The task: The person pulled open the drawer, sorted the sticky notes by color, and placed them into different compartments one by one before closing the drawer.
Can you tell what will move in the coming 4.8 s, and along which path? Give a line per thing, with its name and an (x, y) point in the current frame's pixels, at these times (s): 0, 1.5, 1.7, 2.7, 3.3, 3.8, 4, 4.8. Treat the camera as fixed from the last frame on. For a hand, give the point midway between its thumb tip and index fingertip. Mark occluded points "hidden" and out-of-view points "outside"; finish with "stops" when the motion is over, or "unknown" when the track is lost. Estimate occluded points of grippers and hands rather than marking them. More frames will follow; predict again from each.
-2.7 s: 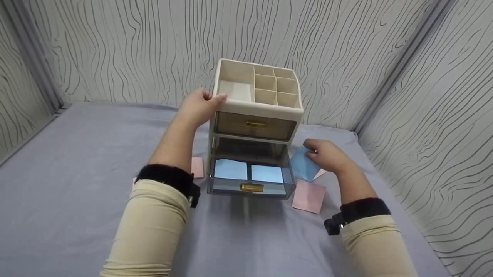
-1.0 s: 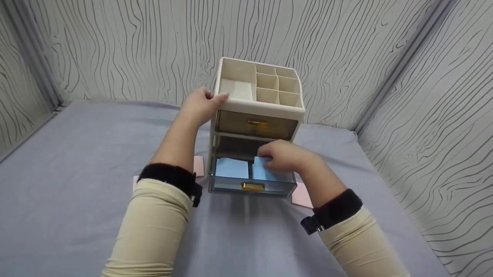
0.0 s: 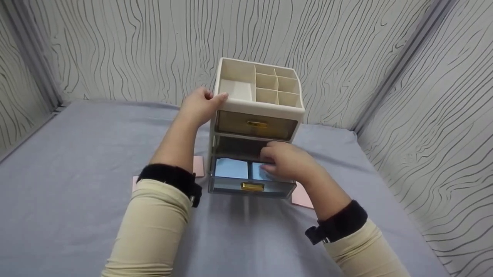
translucent drawer with gold handle: (252, 175) (247, 168) (247, 161) (246, 147) stops
right hand: (270, 173) (255, 183) (254, 175) (254, 154) (255, 152) (249, 172) (251, 172) (253, 182)

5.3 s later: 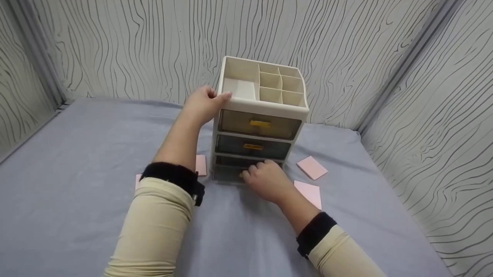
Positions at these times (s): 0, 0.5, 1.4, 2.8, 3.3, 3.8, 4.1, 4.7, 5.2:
translucent drawer with gold handle: (243, 172) (243, 173) (245, 185) (247, 189) stops
right hand: (254, 182) (257, 182) (255, 197) (292, 185) (308, 196) (310, 199) (310, 198) (314, 196) (315, 190)

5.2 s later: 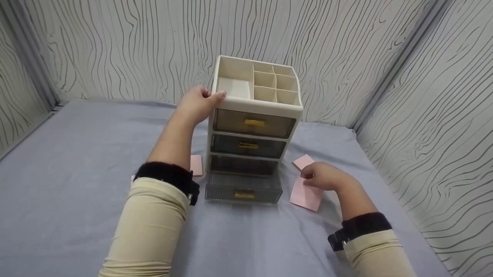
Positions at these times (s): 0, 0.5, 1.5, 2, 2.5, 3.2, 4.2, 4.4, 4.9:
pink sticky note pad: (307, 194) (296, 172) (259, 176) (259, 181) (258, 183) stops
right hand: (310, 188) (303, 168) (260, 173) (261, 180) (262, 183) (262, 184) (304, 169) (315, 167) (318, 171)

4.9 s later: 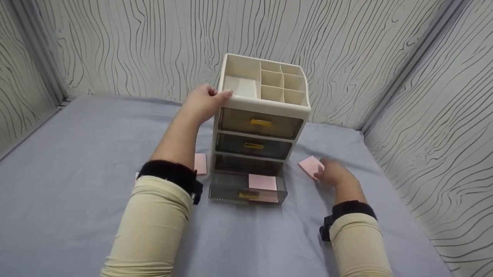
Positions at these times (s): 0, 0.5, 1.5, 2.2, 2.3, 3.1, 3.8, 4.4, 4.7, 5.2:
pink sticky note pad: (312, 168) (310, 167) hidden (312, 166) (311, 165) (288, 166) (267, 179) (267, 180) (265, 180) (262, 181)

